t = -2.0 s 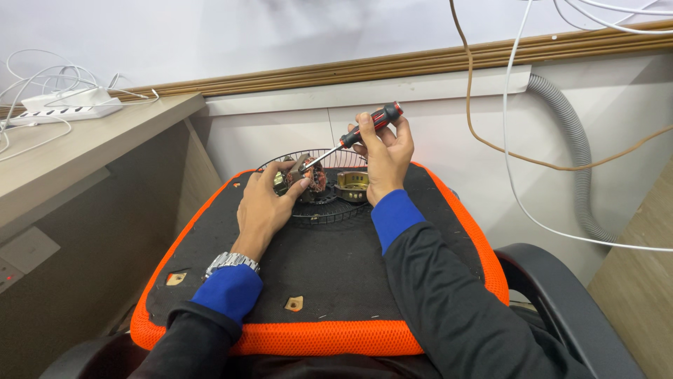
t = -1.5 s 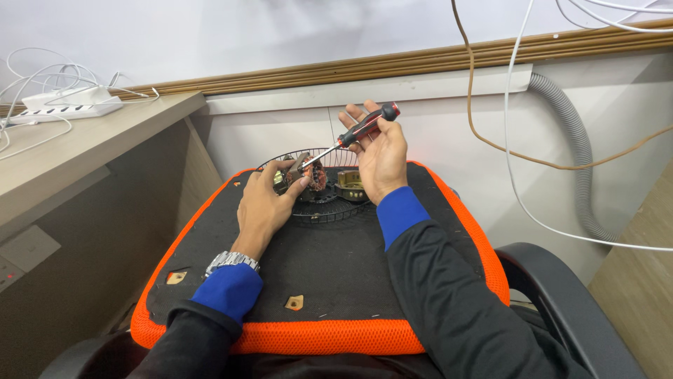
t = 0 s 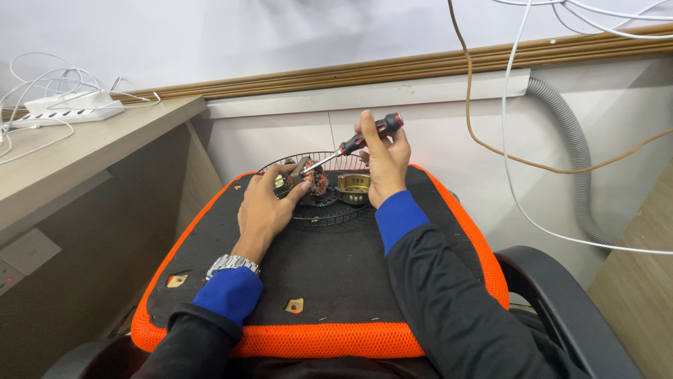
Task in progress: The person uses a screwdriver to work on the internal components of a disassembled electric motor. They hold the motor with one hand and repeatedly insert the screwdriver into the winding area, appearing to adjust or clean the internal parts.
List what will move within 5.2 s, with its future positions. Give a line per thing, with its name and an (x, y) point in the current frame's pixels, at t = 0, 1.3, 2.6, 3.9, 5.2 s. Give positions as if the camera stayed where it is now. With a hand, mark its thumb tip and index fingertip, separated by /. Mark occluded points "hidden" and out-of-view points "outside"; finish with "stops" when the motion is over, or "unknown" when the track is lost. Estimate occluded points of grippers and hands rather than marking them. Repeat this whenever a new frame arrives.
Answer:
red and black screwdriver: (356, 142) (355, 138) (360, 156) (357, 146) (353, 147)
right hand: (367, 118)/(370, 124) (365, 119)/(374, 121) (385, 120)/(381, 130) (373, 130)/(389, 119) (376, 131)/(391, 111)

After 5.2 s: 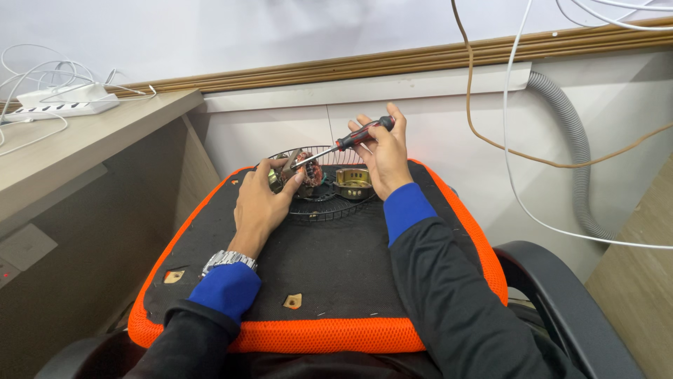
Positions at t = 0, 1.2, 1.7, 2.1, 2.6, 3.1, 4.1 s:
red and black screwdriver: (350, 140) (341, 139) (342, 141) (357, 138) (365, 134) stops
left hand: (301, 176)/(282, 167) (302, 203)/(278, 162) (303, 206)/(279, 163) (314, 210)/(290, 161) (315, 183)/(283, 153) (299, 166)/(293, 150) (316, 180)/(271, 148)
right hand: (373, 124)/(389, 104) (359, 124)/(378, 105) (356, 124)/(377, 109) (370, 121)/(395, 105) (383, 119)/(412, 107) (378, 121)/(406, 109) (383, 114)/(413, 98)

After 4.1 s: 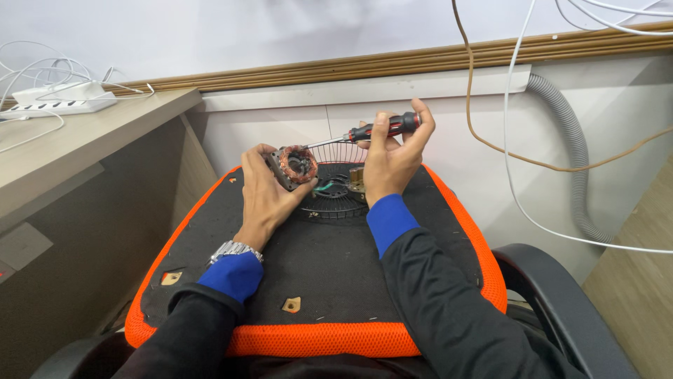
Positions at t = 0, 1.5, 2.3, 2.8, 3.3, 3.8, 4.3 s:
red and black screwdriver: (361, 134) (336, 141) (342, 147) stops
left hand: (314, 180)/(270, 147) (316, 194)/(286, 155) stops
right hand: (382, 115)/(413, 99) (344, 119)/(361, 95) (374, 110)/(367, 103) (370, 115)/(365, 119) (353, 121)/(368, 121) (357, 118)/(363, 131) (348, 120)/(358, 126)

